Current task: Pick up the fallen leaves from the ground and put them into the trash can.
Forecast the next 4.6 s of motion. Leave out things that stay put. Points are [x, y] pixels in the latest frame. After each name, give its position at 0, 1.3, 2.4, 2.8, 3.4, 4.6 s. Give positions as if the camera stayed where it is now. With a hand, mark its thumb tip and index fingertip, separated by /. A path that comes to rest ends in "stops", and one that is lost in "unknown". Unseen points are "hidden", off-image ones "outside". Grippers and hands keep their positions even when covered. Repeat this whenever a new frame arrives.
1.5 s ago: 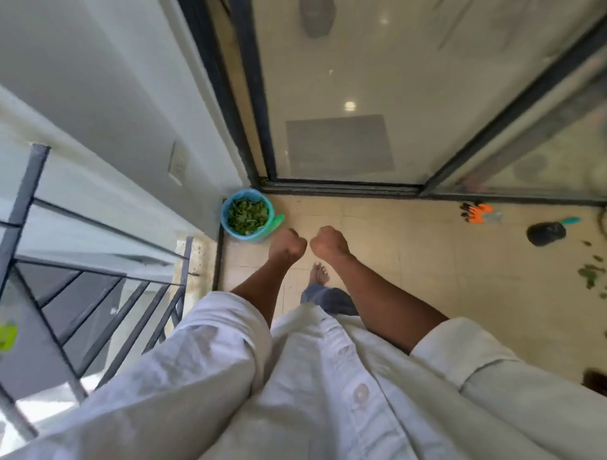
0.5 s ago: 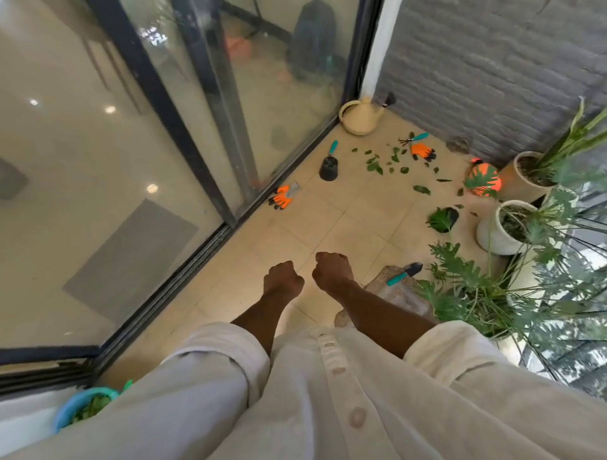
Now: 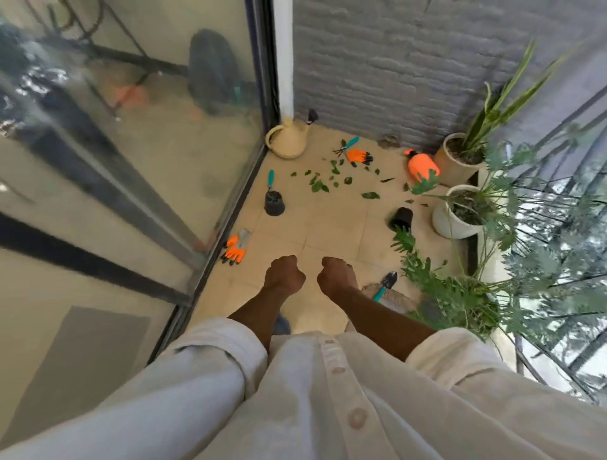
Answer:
bunch of green leaves: [330, 178] [330, 178] [330, 178] [363, 205] [378, 192] [392, 199]
left hand: [295, 267]/[292, 257] [373, 122]/[371, 122] [375, 161]/[375, 164] [366, 182]/[366, 184] [386, 180]/[387, 182] [402, 184]/[402, 186]
right hand: [326, 270]/[323, 268] [398, 130]/[393, 132] [389, 179]/[386, 180] [369, 195]/[373, 191] [388, 179]/[388, 179] [408, 199]/[410, 201]

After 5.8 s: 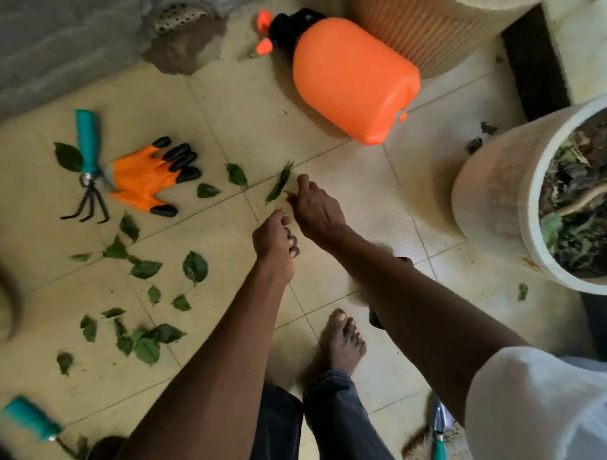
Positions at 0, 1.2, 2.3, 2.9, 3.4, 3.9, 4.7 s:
bunch of green leaves: [287, 228] [187, 249] [189, 267] [173, 304] [157, 339] [139, 354] [133, 352]
left hand: [281, 216]/[288, 222] [181, 237]/[192, 244] [179, 336]/[186, 339] [151, 365]/[165, 367] [150, 390]/[157, 394] [139, 402]/[148, 403] [122, 407]/[129, 408]
right hand: [285, 193]/[297, 182] [227, 194]/[219, 176] [204, 276]/[191, 263] [188, 310]/[175, 299] [174, 343]/[164, 328] [140, 362]/[134, 339] [143, 348]/[136, 344]

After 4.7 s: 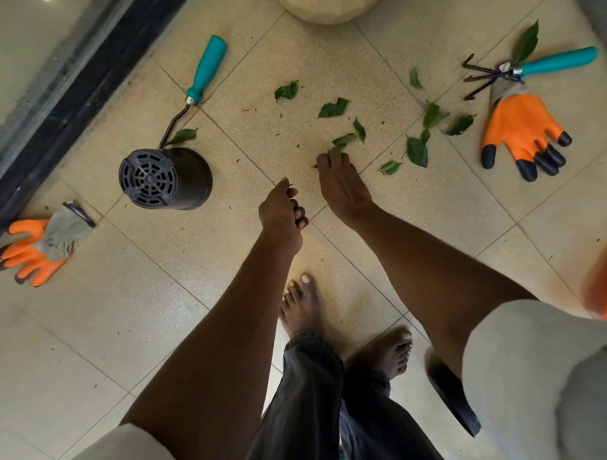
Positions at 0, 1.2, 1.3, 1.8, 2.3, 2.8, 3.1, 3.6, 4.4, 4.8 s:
bunch of green leaves: [321, 163] [351, 135] [348, 133] [334, 128] [283, 84] [274, 77] [266, 91] [180, 142] [379, 167] [395, 160]
left hand: [290, 184]/[298, 194] [294, 160]/[302, 170] [288, 158]/[296, 168] [271, 150]/[279, 160] [234, 151]/[242, 160] [191, 167]/[199, 173] [202, 162]/[209, 168] [169, 172]/[181, 176] [350, 159]/[359, 172] [373, 169]/[382, 180]
right hand: [331, 174]/[328, 163] [356, 145]/[358, 129] [353, 146]/[354, 127] [340, 140]/[336, 119] [286, 109]/[288, 79] [290, 105]/[282, 68] [279, 98]/[269, 81] [192, 141]/[179, 127] [379, 192]/[381, 167] [382, 172]/[393, 153]

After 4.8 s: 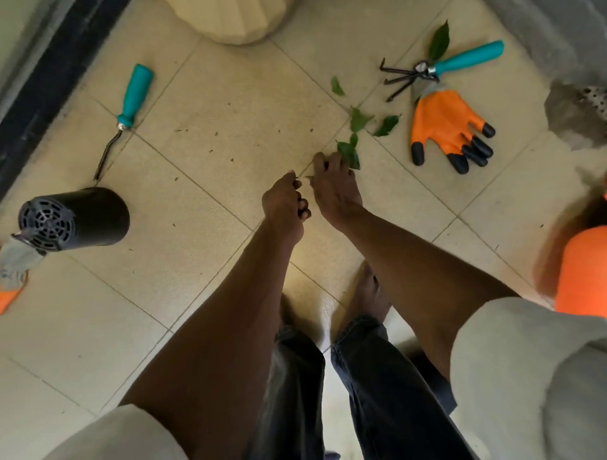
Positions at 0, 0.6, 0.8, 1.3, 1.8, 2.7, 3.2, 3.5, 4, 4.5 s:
bunch of green leaves: [327, 166] [344, 149] [346, 154] [361, 117] [381, 126] [352, 121] [329, 94] [364, 40] [431, 38] [345, 124]
left hand: [296, 177]/[304, 187] [316, 161]/[322, 170] [315, 158]/[321, 169] [318, 152]/[324, 160] [329, 138]/[335, 148] [311, 129]/[316, 138] [306, 117]/[311, 126] [326, 101]/[331, 110] [354, 96]/[359, 105] [313, 126]/[320, 136]
right hand: [316, 178]/[325, 159] [343, 158]/[357, 142] [357, 169]/[355, 155] [361, 134]/[360, 116] [376, 143]/[390, 120] [362, 130]/[360, 120] [340, 104]/[339, 95] [379, 57]/[374, 33] [433, 60]/[439, 32] [352, 160]/[348, 132]

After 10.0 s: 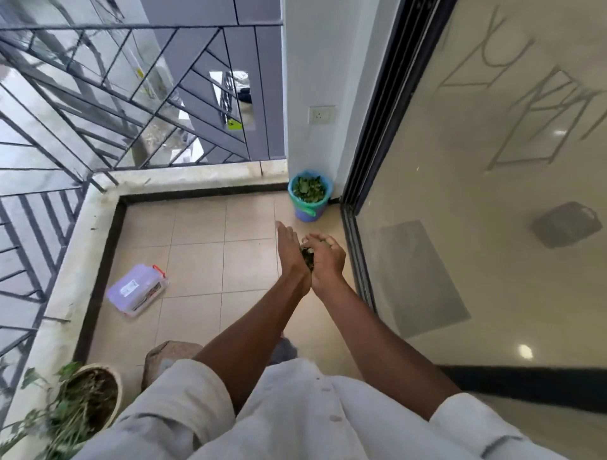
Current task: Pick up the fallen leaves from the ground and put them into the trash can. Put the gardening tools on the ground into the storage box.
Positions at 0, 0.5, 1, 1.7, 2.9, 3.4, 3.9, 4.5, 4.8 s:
bunch of green leaves: [307, 256] [301, 169] [308, 149] [305, 175] [305, 175] hidden hidden hidden hidden
right hand: [301, 249]/[305, 238] [296, 158]/[301, 154] [312, 143]/[317, 140] [314, 149]/[313, 154] [233, 165]/[232, 168] [192, 197]/[190, 201] [200, 209]/[199, 211] [214, 302]/[214, 310] [231, 381]/[232, 387]

